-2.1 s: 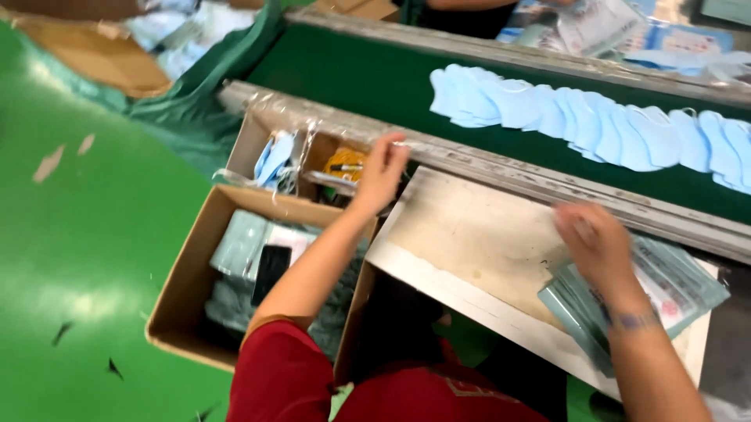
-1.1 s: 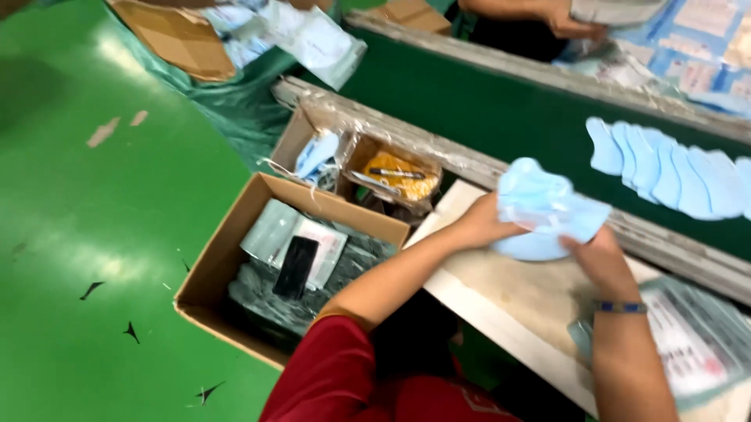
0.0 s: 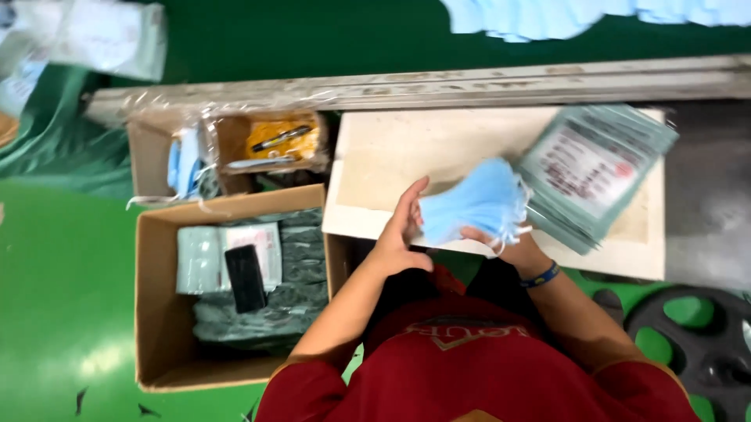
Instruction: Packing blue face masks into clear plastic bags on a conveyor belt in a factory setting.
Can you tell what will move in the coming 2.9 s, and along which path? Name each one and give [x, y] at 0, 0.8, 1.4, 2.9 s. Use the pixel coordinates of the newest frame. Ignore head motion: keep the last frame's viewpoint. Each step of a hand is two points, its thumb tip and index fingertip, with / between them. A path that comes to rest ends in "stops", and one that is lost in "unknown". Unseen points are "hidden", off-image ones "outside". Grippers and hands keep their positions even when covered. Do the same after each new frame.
stack of blue face masks: [475, 209] [536, 282] [517, 215] [490, 307]
clear printed plastic bag: [596, 164] [601, 172] [605, 182] [496, 292]
left hand: [448, 263]/[440, 200] [523, 279]/[533, 251] [497, 220]/[496, 205] [483, 288]/[491, 268]
right hand: [473, 241]/[465, 215] [570, 210]/[572, 199] [569, 205]/[558, 193] [522, 257]/[518, 238]

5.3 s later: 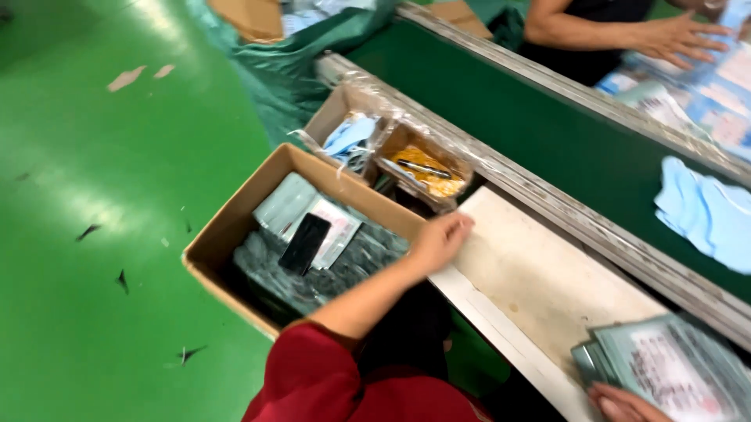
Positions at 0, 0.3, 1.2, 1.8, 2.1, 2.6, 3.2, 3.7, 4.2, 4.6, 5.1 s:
stack of blue face masks: [706, 213] [706, 213] [702, 180] [606, 268] [539, 290] [523, 311] [513, 317] [534, 340] outside outside [614, 373]
clear printed plastic bag: [678, 373] [678, 373] [678, 373] [678, 373] [678, 373] [678, 373] [678, 373] [678, 373] [676, 378] [674, 378] [673, 411]
left hand: [467, 228]/[469, 223] [492, 276]/[492, 247] [694, 181]/[651, 153] [577, 278]/[589, 227] [522, 308]/[527, 264] [506, 313]/[516, 280] [503, 310]/[508, 293] [508, 330]/[516, 305] [580, 417]/[598, 402] outside/[570, 412] [598, 359]/[597, 346]
right hand: [589, 413]/[584, 399] [627, 344]/[625, 317] [684, 203]/[711, 201] [615, 310]/[625, 259] [533, 312]/[552, 286] [526, 333]/[543, 292] [510, 335]/[529, 317] [542, 374]/[548, 347] [628, 397]/[640, 405] [632, 382]/[645, 362] [643, 382]/[641, 367]

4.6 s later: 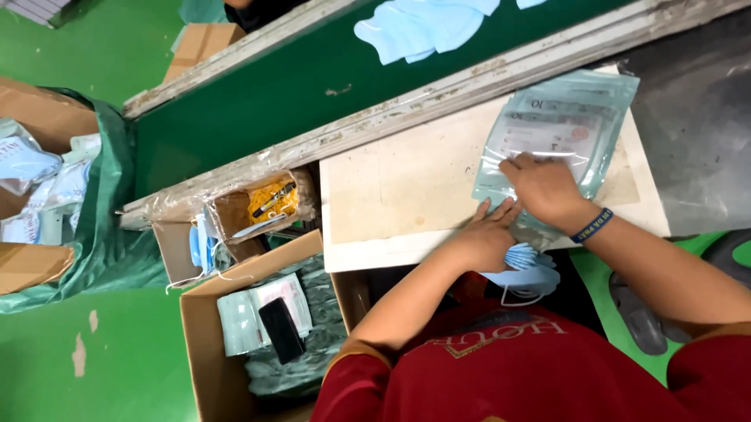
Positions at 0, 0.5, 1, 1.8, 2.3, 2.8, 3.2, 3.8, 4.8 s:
stack of blue face masks: [524, 270] [477, 223] [460, 181] [494, 269] [482, 266] [3, 129] [1, 145] [1, 145] hidden
clear printed plastic bag: [552, 147] [548, 187] [481, 164] [492, 261] [486, 257] [28, 128] outside outside hidden
stack of blue face masks: hidden hidden [379, 61] [379, 61] [379, 61] [379, 61] [379, 61] outside [394, 222]
left hand: [512, 276]/[513, 256] [470, 218]/[467, 204] [465, 213]/[468, 197] [457, 278]/[458, 262] [466, 256]/[459, 251] [155, 223]/[148, 211] [331, 90]/[296, 75] [345, 43]/[306, 37] [420, 223]/[401, 197]
right hand: [521, 192]/[513, 169] [507, 200]/[500, 188] [467, 232]/[448, 196] [497, 249]/[486, 242] [493, 247]/[494, 240] [472, 149]/[466, 131] [428, 45]/[431, 31] [397, 81]/[411, 37] [421, 229]/[410, 191]

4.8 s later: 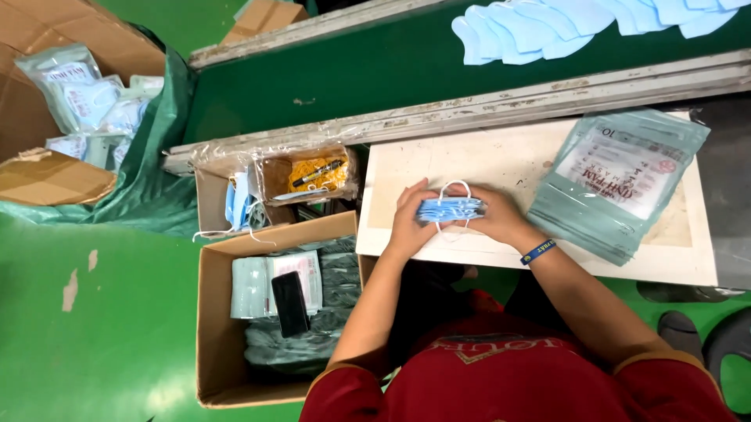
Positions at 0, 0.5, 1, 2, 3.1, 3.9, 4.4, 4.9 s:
stack of blue face masks: [449, 210] [454, 233] [458, 239] [473, 229] [547, 242] [523, 219] [540, 309] [521, 298]
clear printed plastic bag: [622, 176] [622, 176] [622, 176] [616, 185] [601, 177] [533, 218] [549, 303] [531, 287]
left hand: [450, 224]/[437, 195] [452, 244]/[435, 198] [455, 240]/[450, 219] [454, 242]/[461, 228] [531, 239]/[536, 227] [509, 227]/[521, 228] [509, 304]/[526, 282] [506, 277]/[500, 270]
right hand: [452, 230]/[449, 191] [466, 243]/[476, 218] [467, 251]/[460, 215] [597, 227]/[598, 219] [589, 192]/[578, 189] [496, 266]/[482, 233] [540, 293]/[539, 285] [535, 269]/[544, 267]

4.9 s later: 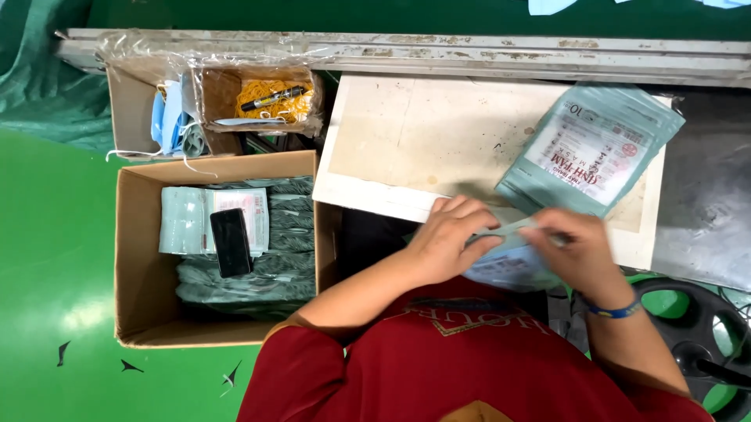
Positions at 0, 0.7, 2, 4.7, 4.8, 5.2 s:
stack of blue face masks: hidden outside outside [448, 134] [447, 134] [447, 154]
left hand: [494, 242]/[488, 234] [219, 101]/[214, 80] [377, 174]/[365, 157] [461, 158]/[443, 116] [459, 158]/[443, 119] [460, 174]/[440, 133]
right hand: [521, 235]/[530, 234] [535, 210]/[525, 200] [498, 12]/outside unknown

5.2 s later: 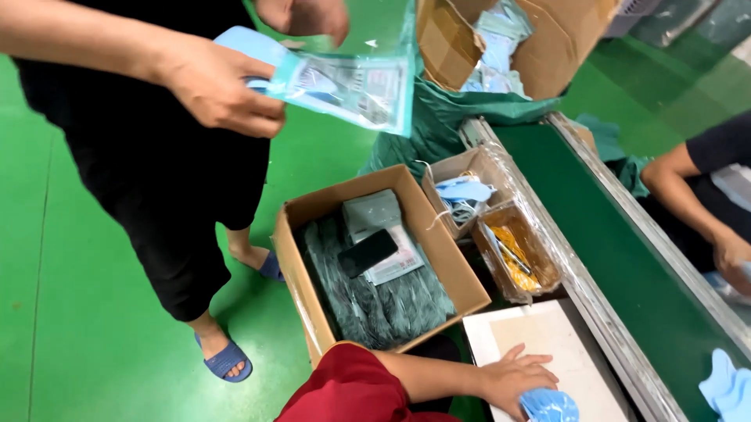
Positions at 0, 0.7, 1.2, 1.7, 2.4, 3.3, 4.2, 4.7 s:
stack of blue face masks: [548, 407] [532, 410] [537, 410] [539, 415] outside outside outside outside
left hand: outside/[553, 392] [520, 418]/[527, 401] [525, 417]/[530, 397] [508, 413]/[541, 386] outside outside outside outside

